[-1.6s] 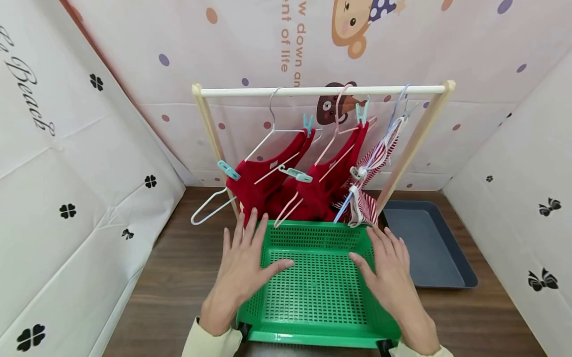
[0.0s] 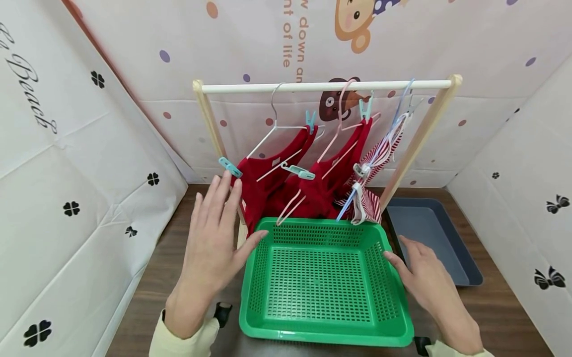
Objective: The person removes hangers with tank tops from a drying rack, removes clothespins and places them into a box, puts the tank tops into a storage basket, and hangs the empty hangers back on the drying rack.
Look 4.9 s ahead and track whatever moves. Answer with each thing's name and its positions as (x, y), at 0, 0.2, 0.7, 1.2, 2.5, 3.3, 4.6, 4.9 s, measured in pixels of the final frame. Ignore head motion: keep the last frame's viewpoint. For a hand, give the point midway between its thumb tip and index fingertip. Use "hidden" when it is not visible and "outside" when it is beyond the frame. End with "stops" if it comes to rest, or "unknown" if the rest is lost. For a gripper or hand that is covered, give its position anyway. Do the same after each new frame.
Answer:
white wire hanger: (269, 156) (269, 156) (269, 156) (269, 156) (269, 155) (264, 155) (256, 154) (253, 159)
red tank top: (264, 183) (264, 183) (264, 183) (264, 183) (265, 183) (260, 184) (254, 187) (251, 192)
blue clothespin: (231, 167) (231, 167) (231, 167) (231, 167) (232, 169) (223, 167) (207, 168) (201, 177)
left hand: (252, 209) (246, 207) (225, 199) (224, 193) (231, 184) (222, 182) (206, 184) (200, 191)
right hand: (398, 247) (398, 249) (390, 256) (392, 263) (393, 261) stops

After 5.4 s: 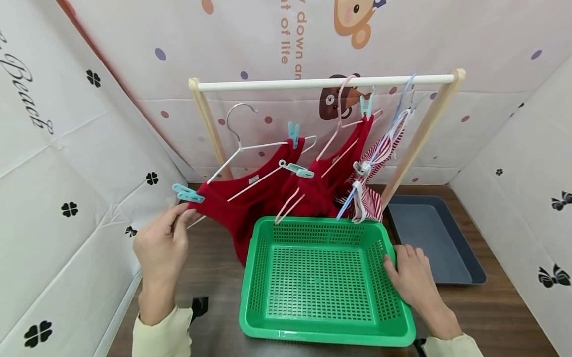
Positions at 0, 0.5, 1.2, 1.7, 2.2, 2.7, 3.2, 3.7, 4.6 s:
white wire hanger: (242, 174) (240, 184) (232, 198) (228, 213) (225, 228) (225, 238) (235, 243) (247, 247) (281, 249)
red tank top: (245, 203) (243, 210) (241, 220) (238, 228) (238, 235) (239, 239) (245, 242) (254, 244) (275, 247)
blue clothespin: (293, 134) (294, 146) (287, 161) (283, 182) (281, 201) (282, 213) (290, 225) (305, 229) (346, 238)
blue clothespin: (188, 194) (184, 204) (178, 216) (174, 229) (170, 242) (171, 250) (181, 255) (191, 257) (226, 250)
left hand: (189, 207) (185, 217) (181, 231) (177, 243) (172, 257) (171, 266) (180, 270) (192, 271) (227, 265)

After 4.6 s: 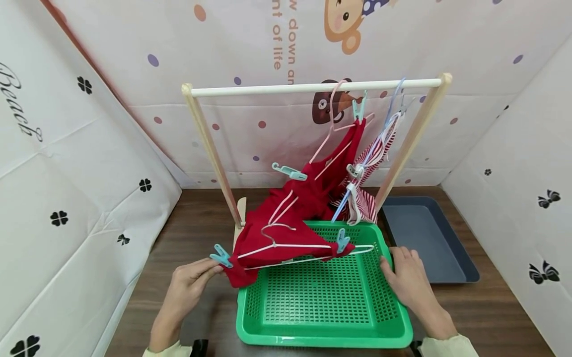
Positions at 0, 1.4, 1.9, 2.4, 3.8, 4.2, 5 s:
white wire hanger: (277, 253) (315, 236) (316, 235) stops
red tank top: (271, 251) (288, 246) stops
blue clothespin: (341, 240) (373, 232) stops
blue clothespin: (222, 256) (263, 231) stops
left hand: (223, 271) (260, 243) stops
right hand: (388, 256) (387, 257) (388, 257) (389, 257) (392, 229) (382, 228) (376, 227)

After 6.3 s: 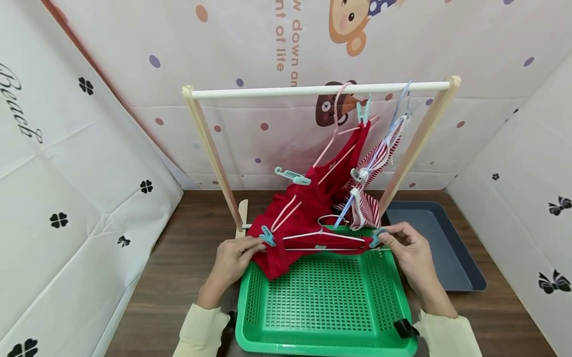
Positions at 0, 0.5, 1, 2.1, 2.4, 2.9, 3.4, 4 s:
blue clothespin: (377, 237) (381, 233) (381, 236) (403, 224) (413, 224) (423, 227) (420, 241) (417, 256)
right hand: (386, 234) (388, 230) (392, 233) (409, 223) (418, 224) (427, 228) (425, 242) (425, 258)

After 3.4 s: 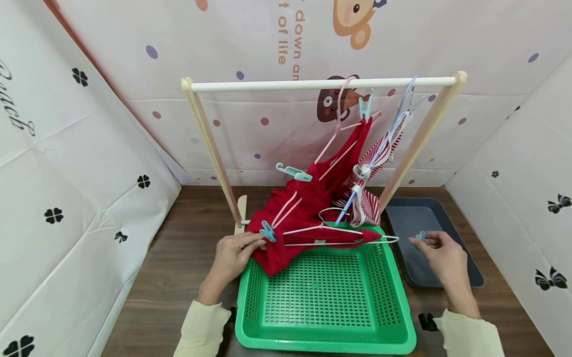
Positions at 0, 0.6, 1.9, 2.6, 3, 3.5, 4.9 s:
blue clothespin: (420, 238) (416, 253) (415, 262) (414, 263) (415, 265) stops
right hand: (424, 240) (424, 255) (423, 268) (424, 267) (426, 264) (427, 245) (362, 240)

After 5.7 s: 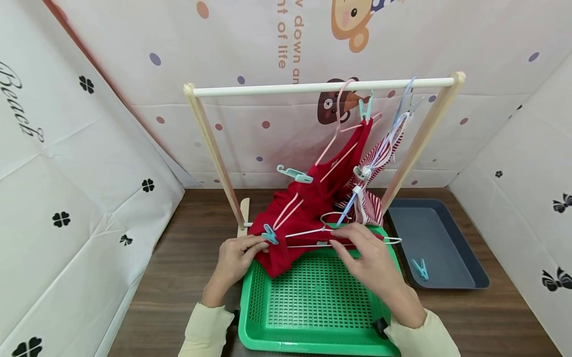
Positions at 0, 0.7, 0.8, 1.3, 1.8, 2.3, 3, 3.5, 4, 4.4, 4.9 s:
red tank top: (290, 250) (284, 253) (283, 253) (277, 258) (271, 262) stops
right hand: (334, 244) (300, 248) (295, 247) (284, 243) (272, 244) (262, 244) (263, 249) (262, 243) (263, 241) (262, 242) (265, 246)

